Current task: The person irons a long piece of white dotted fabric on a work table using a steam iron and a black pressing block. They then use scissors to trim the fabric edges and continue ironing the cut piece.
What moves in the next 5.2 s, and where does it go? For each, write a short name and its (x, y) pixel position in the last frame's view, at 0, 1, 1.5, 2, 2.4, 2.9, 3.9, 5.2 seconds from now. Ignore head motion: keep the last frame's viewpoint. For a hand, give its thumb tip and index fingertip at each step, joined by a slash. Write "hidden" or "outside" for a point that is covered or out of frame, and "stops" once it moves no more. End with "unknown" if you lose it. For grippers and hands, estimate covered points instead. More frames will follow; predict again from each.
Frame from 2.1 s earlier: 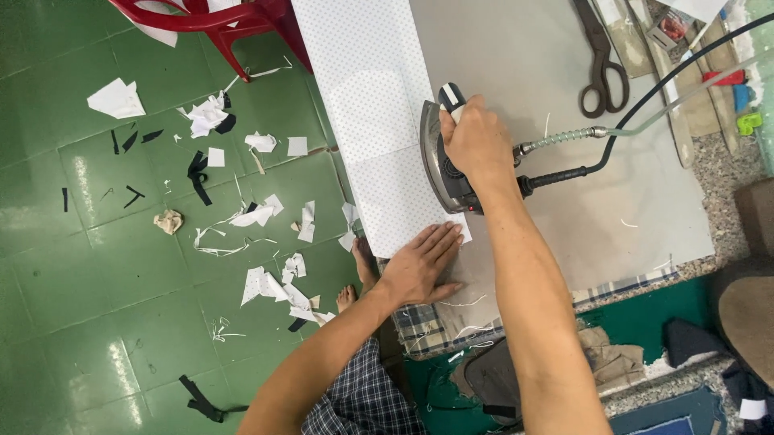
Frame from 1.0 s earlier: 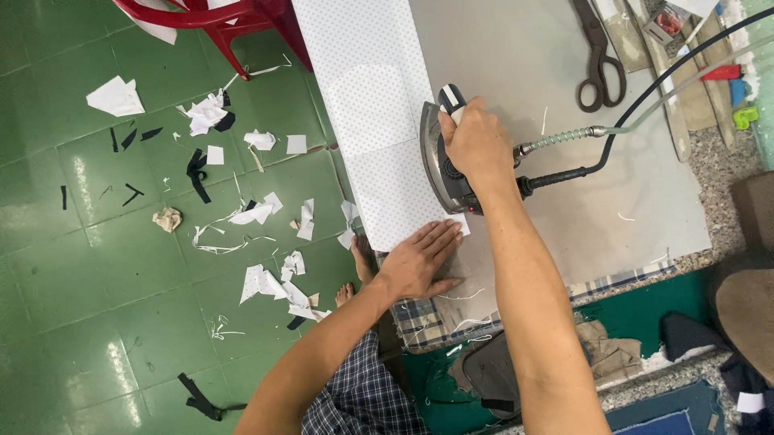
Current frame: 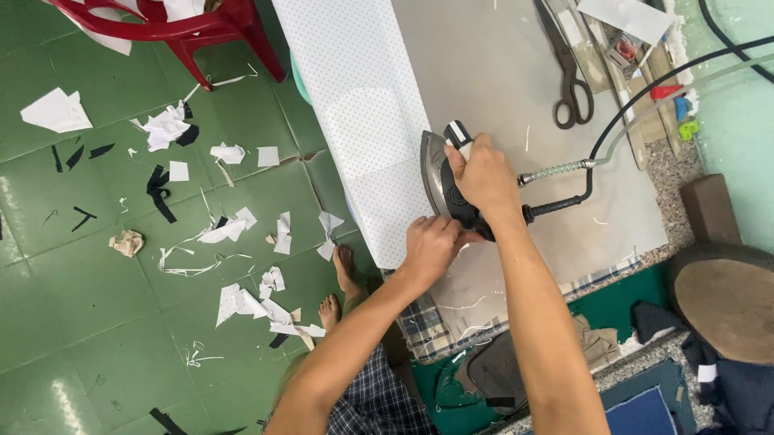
steam iron: (452, 184) (456, 175) (457, 178) (457, 175) (471, 220) (476, 236) (530, 261) (566, 222)
black pressing block: hidden outside outside (411, 50) (426, 106) (433, 130) (453, 192) (449, 1)
left hand: (479, 236)/(455, 237) outside outside (392, 84)/(438, 79) (407, 134)/(452, 131) (418, 155)/(459, 153) (445, 216)/(478, 212) (445, 25)/(481, 5)
right hand: (450, 149)/(473, 158) (451, 153)/(477, 163) (449, 162)/(475, 169) (449, 154)/(476, 164) (471, 200)/(492, 204) (481, 216)/(498, 223) (547, 233)/(564, 248) (564, 111)/(575, 92)

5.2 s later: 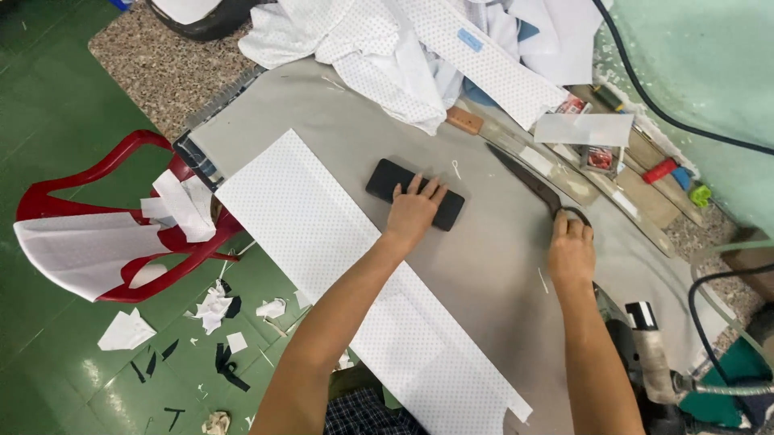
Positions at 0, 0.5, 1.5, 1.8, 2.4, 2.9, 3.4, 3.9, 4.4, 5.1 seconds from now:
white dotted fabric panel: (363, 284) (364, 292) (273, 195) (273, 193) (275, 205) (276, 197) (280, 182) (281, 177) (283, 170) (269, 163)
black pressing block: (415, 195) (428, 168) stops
large tailor's scissors: (547, 195) (537, 259) (434, 208) (435, 214) (447, 292) (450, 369) (394, 319) (391, 306) (390, 306) (456, 333)
left hand: (420, 217)/(444, 189) (345, 222)/(325, 195) (242, 116)/(224, 82) (395, 262)/(388, 222) (396, 339)/(392, 302) (400, 307)/(396, 309) (384, 302)/(383, 300) stops
right hand: (564, 239)/(565, 218) (517, 292)/(546, 284) (412, 244)/(442, 240) (415, 248)/(437, 242) (448, 338)/(447, 331) (451, 420)/(450, 399) (379, 360)/(370, 356) (380, 340)/(364, 351) (373, 338)/(364, 347) (434, 371)/(438, 363)

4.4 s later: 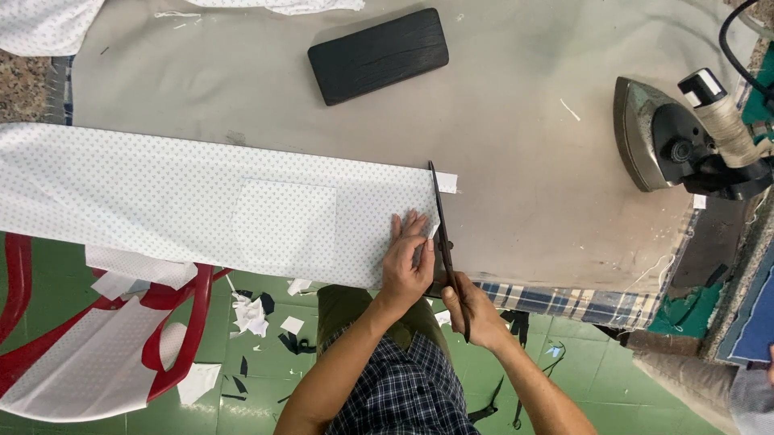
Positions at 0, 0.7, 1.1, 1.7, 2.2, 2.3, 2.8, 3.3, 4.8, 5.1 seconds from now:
white dotted fabric panel: (232, 209) (214, 248) (336, 322) (336, 322) (336, 322) (336, 322) (317, 372) outside (506, 287) (475, 238)
black pressing block: (377, 56) (377, 56) (377, 56) (377, 56) (384, 37) (370, 5) (361, 7) stops
large tailor's scissors: (445, 247) (525, 227) (555, 104) (535, 50) stops
small dotted fabric scrap: (447, 182) (447, 182) (447, 182) (516, 198) hidden hidden hidden hidden hidden hidden
left hand: (433, 241)/(429, 244) (437, 245)/(433, 239) (451, 242)/(444, 235) (453, 243)/(448, 235) (375, 85)/(373, 43) (364, 50)/(349, 3) (332, 203)/(320, 197) (384, 368)/(357, 363) (371, 254)/(354, 226) (406, 239)/(386, 196)
right hand: (446, 285)/(436, 293) (521, 274)/(509, 257) (537, 156)/(558, 129) (502, 195)/(509, 191) (532, 349)/(542, 333) (531, 358)/(548, 335) (414, 230)/(419, 191) (572, 271)/(560, 254) (497, 279)/(523, 252) (452, 234)/(468, 198)

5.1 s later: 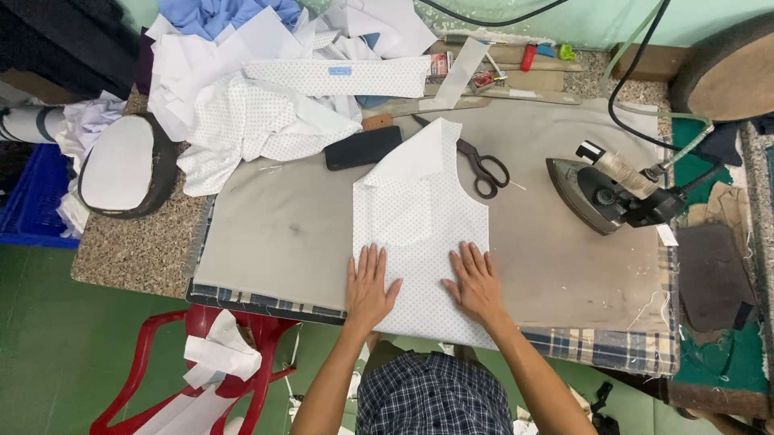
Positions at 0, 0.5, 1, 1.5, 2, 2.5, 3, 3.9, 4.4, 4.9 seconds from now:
steam iron: (597, 193) (597, 193) (597, 193) (597, 193) (597, 193) (597, 193) (597, 193) (586, 245) (576, 264) (544, 249)
black pressing block: (363, 147) (363, 147) (363, 147) (363, 147) (363, 147) (363, 147) (363, 147) (366, 148) (347, 180) (297, 251)
large tailor's scissors: (469, 152) (469, 152) (469, 136) (473, 124) stops
left hand: (402, 279)/(385, 249) (397, 267)/(390, 245) (396, 226)/(389, 214) (395, 203)/(389, 192) (399, 264)/(383, 234) (405, 296)/(391, 263) outside/(589, 372) (398, 174)/(381, 154) (371, 195)/(363, 170) (314, 252)/(298, 234)
right hand: (443, 278)/(450, 250) (480, 249)/(477, 233) (503, 157)/(494, 147) (476, 207)/(479, 185) (451, 273)/(457, 247) (458, 306)/(462, 278) (629, 220)/(649, 180) (592, 212)/(614, 231) (589, 235)/(606, 245) (531, 227)/(554, 223)

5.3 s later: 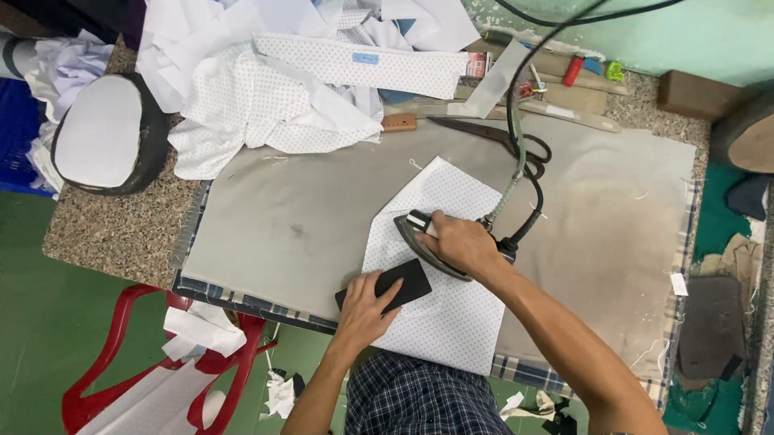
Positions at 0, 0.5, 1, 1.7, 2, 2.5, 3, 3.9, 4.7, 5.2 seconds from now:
steam iron: (441, 244) (482, 219) (487, 210) (558, 269) (572, 269) (567, 272) (569, 292) (502, 325) stops
black pressing block: (385, 291) (398, 211) (397, 196) (463, 219) (480, 199) (483, 200) (483, 200) (483, 200) (484, 201) (452, 236)
left hand: (400, 306)/(403, 280) (415, 227)/(411, 198) (416, 207)/(407, 181) (463, 238)/(487, 214) (470, 218)/(499, 192) (525, 334)/(525, 305) outside (425, 304)/(410, 262) (489, 226)/(495, 191) (459, 262)/(457, 228)
right hand: (423, 239)/(440, 228) (472, 193)/(493, 202) (478, 184)/(498, 195) (561, 242)/(579, 253) (573, 317)/(602, 284) (569, 254)/(595, 244) (573, 278)/(582, 260) (510, 305)/(529, 315) stops

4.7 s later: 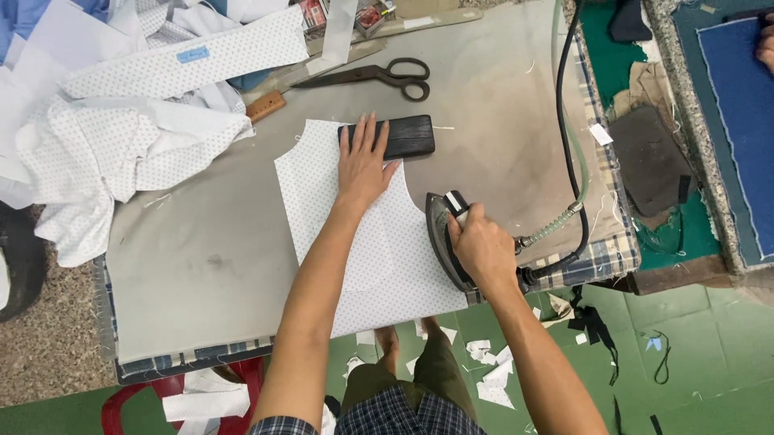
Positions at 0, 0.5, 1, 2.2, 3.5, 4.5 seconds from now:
steam iron: (458, 243) (459, 243) (460, 248) (487, 220) (534, 92) (534, 92)
black pressing block: (387, 139) (371, 187) (346, 227) (404, 251) (438, 186) (469, 212)
left hand: (400, 159)/(387, 123) (385, 208)/(368, 175) (367, 239)/(342, 216) (427, 264)/(410, 234) (463, 188)/(440, 168) (495, 217)/(475, 197)
right hand: (449, 220)/(472, 225) (449, 221)/(470, 220) (448, 221)/(472, 222) (468, 202)/(490, 200) (580, 156)/(586, 123) (630, 255)/(612, 265)

